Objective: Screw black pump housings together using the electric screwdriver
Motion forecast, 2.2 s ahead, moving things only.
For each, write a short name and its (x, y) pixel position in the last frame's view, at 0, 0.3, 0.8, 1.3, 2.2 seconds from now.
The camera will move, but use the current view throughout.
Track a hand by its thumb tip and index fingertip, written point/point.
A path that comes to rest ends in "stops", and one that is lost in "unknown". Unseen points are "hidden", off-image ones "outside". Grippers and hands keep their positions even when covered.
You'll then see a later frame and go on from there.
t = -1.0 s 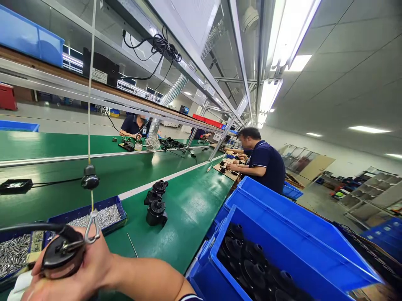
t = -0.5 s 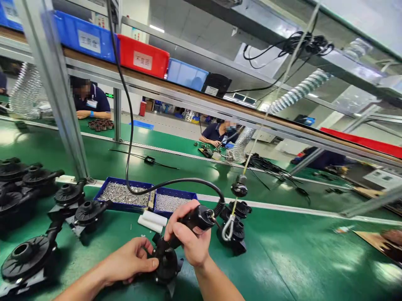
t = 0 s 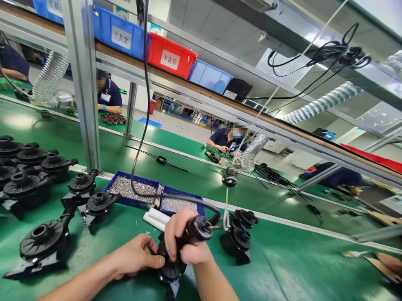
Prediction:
black electric screwdriver: (187, 234) (179, 224) (182, 229) (185, 227) (184, 227)
right hand: (180, 253)/(179, 231) (186, 219)/(179, 207) (179, 234)/(175, 217) (179, 227)/(177, 216) (166, 225)/(172, 224)

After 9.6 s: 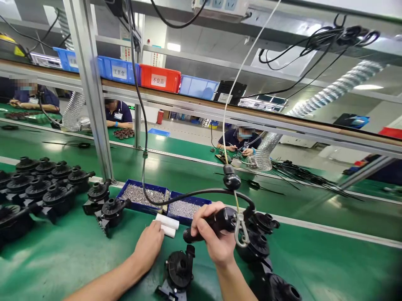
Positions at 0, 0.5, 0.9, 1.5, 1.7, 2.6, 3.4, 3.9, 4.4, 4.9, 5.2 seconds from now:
black electric screwdriver: (210, 226) (205, 237) (193, 238) (184, 236) (185, 236) (181, 231) (194, 226) (204, 231) (193, 231) (184, 229) (182, 230)
black pump housing: (179, 270) (171, 271) (168, 266) (167, 272) (166, 272) (169, 271) (167, 268) (167, 268) (167, 268) (166, 269) (171, 271)
left hand: (159, 235)/(163, 240) (171, 269)/(162, 271) (171, 277)/(166, 275) (177, 279)/(166, 264) (175, 277)/(167, 264) (176, 277)/(168, 262) (155, 234)/(160, 235) (159, 242)/(163, 244) unknown
right hand: (199, 218)/(205, 217) (194, 232)/(200, 230) (181, 234)/(189, 231) (172, 236)/(179, 229) (171, 238)/(178, 231) (171, 228)/(177, 223) (178, 219)/(183, 218) (195, 218)/(203, 220) (185, 221)/(194, 221) (175, 219)/(184, 218) (171, 226)/(179, 222)

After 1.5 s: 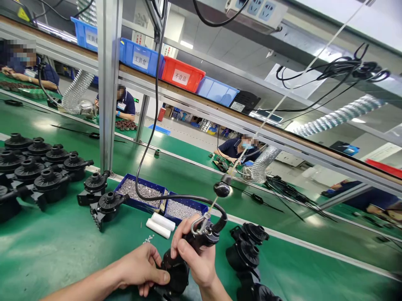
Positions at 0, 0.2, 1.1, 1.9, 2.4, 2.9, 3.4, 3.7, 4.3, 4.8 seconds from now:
black electric screwdriver: (192, 242) (192, 242) (189, 237) (201, 233) (215, 241) (203, 239) (193, 236) (189, 236) (185, 237) (191, 237)
left hand: (173, 282)/(159, 265) (170, 280)/(161, 265) (172, 280)/(162, 263) (150, 233)/(154, 234) (153, 241)/(157, 244) unknown
right hand: (180, 242)/(185, 235) (179, 243)/(184, 236) (178, 232)/(183, 228) (185, 223)/(190, 223) (206, 226)/(213, 228) (196, 228)/(204, 228) (184, 224)/(192, 223) (179, 230)/(186, 227) (179, 243)/(179, 225) (176, 234)/(181, 234)

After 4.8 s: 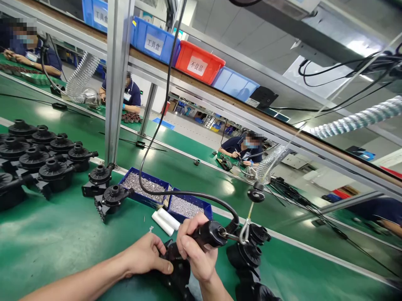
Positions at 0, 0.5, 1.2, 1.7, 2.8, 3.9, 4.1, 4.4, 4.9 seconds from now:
black electric screwdriver: (201, 238) (202, 239) (207, 236) (218, 243) (210, 248) (196, 247) (194, 241) (199, 241) (208, 246)
black pump housing: (177, 273) (179, 276) (176, 276) (176, 276) hidden (168, 277) (168, 276) (170, 277) (177, 276)
left hand: (171, 272)/(163, 252) (173, 272)/(163, 254) (151, 226)/(151, 230) (150, 224)/(150, 233) unknown
right hand: (185, 234)/(190, 234) (183, 234)/(188, 232) (192, 223)/(195, 226) (206, 227)/(210, 229) (201, 237)/(206, 237) (179, 240)/(184, 238) (181, 235)/(186, 234) (181, 238)/(187, 236) (188, 248)/(195, 238)

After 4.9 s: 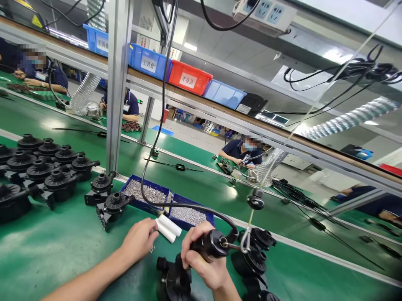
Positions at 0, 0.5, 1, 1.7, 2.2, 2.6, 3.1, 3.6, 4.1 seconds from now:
black electric screwdriver: (206, 247) (203, 239) (200, 236) (205, 237) (213, 248) (200, 245) (198, 244) (198, 242) (202, 239)
left hand: (158, 235)/(157, 240) (149, 230)/(151, 233) (151, 229)/(153, 233) (154, 237)/(161, 237) (172, 267)/(161, 265) (176, 280)/(165, 272) (176, 281)/(167, 267) (175, 283)/(166, 266) outside/(172, 260)
right hand: (186, 250)/(193, 240) (184, 238)/(189, 232) (185, 227)/(189, 226) (190, 228)/(194, 227) (210, 234)/(214, 234) (192, 233)/(197, 233) (190, 234)/(194, 233) (185, 234)/(191, 235) (189, 230)/(196, 230)

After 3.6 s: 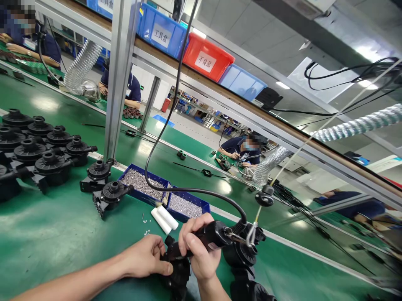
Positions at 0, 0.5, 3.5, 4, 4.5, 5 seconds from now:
black electric screwdriver: (202, 240) (207, 237) hidden hidden outside outside
black pump housing: (111, 196) (111, 196) (111, 196) (111, 196) (143, 270) (196, 287)
left hand: (172, 274)/(163, 256) (172, 293)/(169, 251) unknown

